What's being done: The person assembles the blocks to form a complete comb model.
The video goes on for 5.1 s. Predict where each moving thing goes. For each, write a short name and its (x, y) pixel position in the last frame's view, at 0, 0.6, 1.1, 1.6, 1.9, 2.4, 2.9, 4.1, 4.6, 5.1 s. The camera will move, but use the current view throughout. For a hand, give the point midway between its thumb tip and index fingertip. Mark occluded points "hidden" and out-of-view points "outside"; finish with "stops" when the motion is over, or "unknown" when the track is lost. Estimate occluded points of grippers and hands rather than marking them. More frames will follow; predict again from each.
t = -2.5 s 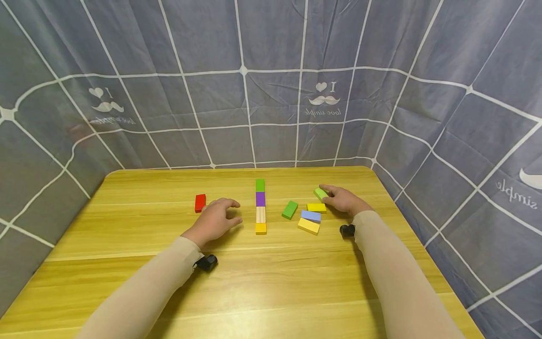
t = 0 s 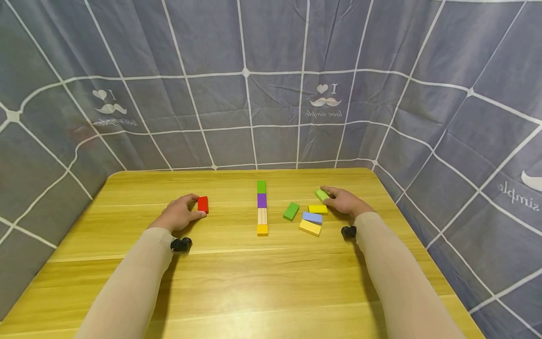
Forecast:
red block: (202, 204) (202, 204) (203, 205) (203, 206) (214, 214) (243, 241) (255, 251) (261, 250) (262, 245) (262, 244)

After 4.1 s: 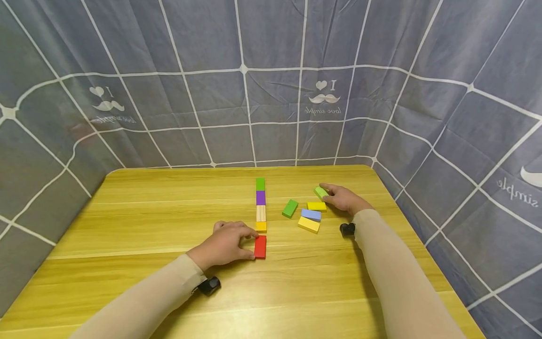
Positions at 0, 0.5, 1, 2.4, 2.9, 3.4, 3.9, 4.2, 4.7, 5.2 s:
left hand: (254, 248) (255, 245) (255, 243) (256, 241) (256, 237) (256, 232) (257, 227) stops

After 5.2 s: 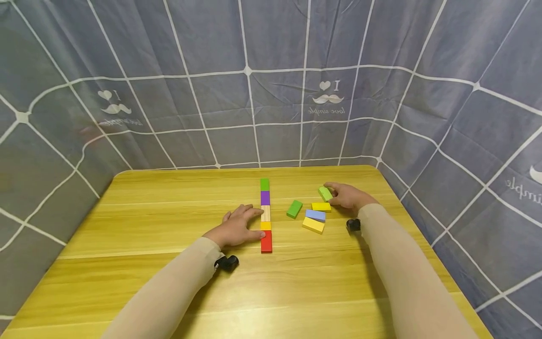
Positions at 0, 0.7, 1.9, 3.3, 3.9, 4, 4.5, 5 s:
light green block: (325, 193) (319, 194) (269, 262) stops
right hand: (324, 194) (317, 197) (268, 268) (264, 267) (264, 266) (265, 262) (289, 210) (290, 206)

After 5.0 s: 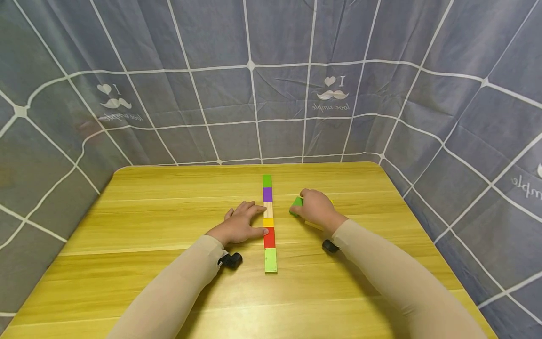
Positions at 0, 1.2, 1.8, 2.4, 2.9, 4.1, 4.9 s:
green block: (297, 202) (297, 203) (297, 202) (292, 199) (294, 191) (283, 181) (282, 180)
right hand: (294, 203) (293, 206) (292, 207) (295, 202) (296, 192) (287, 180) (285, 180)

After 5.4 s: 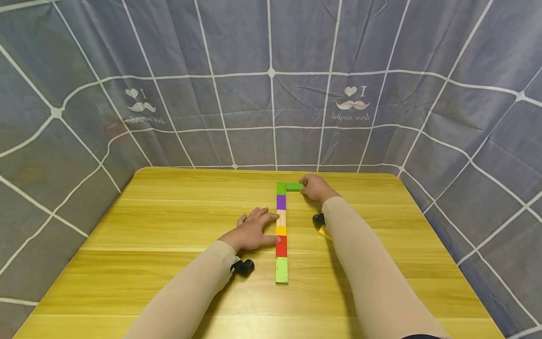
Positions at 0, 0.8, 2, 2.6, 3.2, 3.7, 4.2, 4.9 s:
right hand: (298, 187) (296, 187) (325, 197) (335, 213) stops

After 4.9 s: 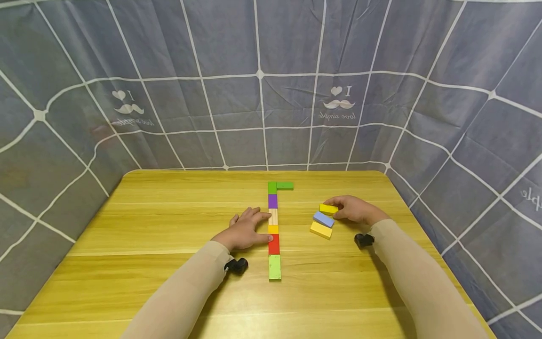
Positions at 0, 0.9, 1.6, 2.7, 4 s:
bright yellow block: (329, 209) (300, 194) (289, 194) stops
right hand: (326, 210) (298, 194) (287, 195) stops

